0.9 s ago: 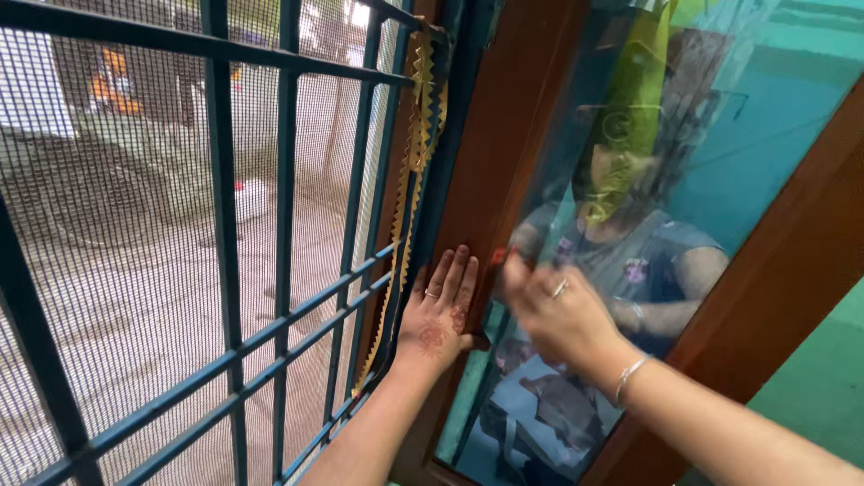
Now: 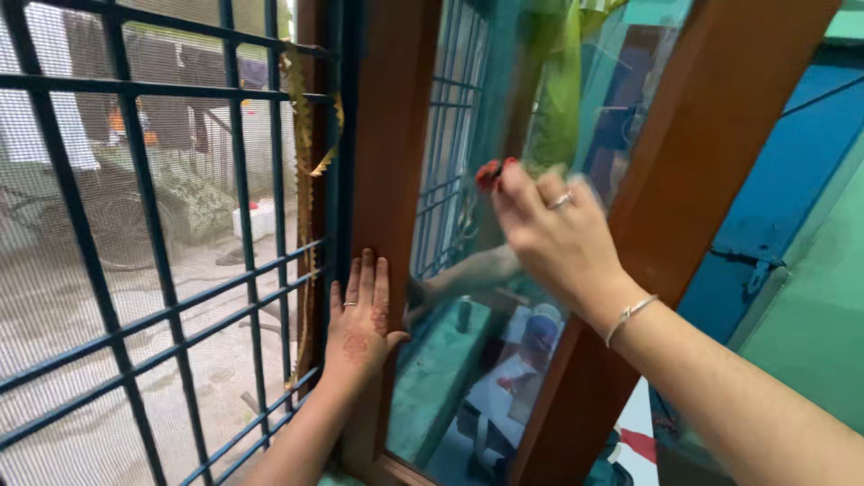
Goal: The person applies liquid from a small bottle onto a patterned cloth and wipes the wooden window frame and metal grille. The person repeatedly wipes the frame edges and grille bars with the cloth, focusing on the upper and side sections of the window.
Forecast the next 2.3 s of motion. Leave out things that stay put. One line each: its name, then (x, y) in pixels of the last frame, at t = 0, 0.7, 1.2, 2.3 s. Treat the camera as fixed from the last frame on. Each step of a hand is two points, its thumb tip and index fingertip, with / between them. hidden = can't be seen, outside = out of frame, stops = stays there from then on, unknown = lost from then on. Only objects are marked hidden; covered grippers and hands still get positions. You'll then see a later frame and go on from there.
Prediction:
red and black patterned cloth: (494, 174) (620, 290) (670, 295) (683, 260)
left hand: (410, 341)/(380, 258) (593, 261)/(541, 216) (680, 351)/(619, 281) (632, 282)/(612, 255)
right hand: (525, 226)/(513, 191) (656, 339)/(647, 310) (716, 337)/(683, 304) (721, 306)/(691, 250)

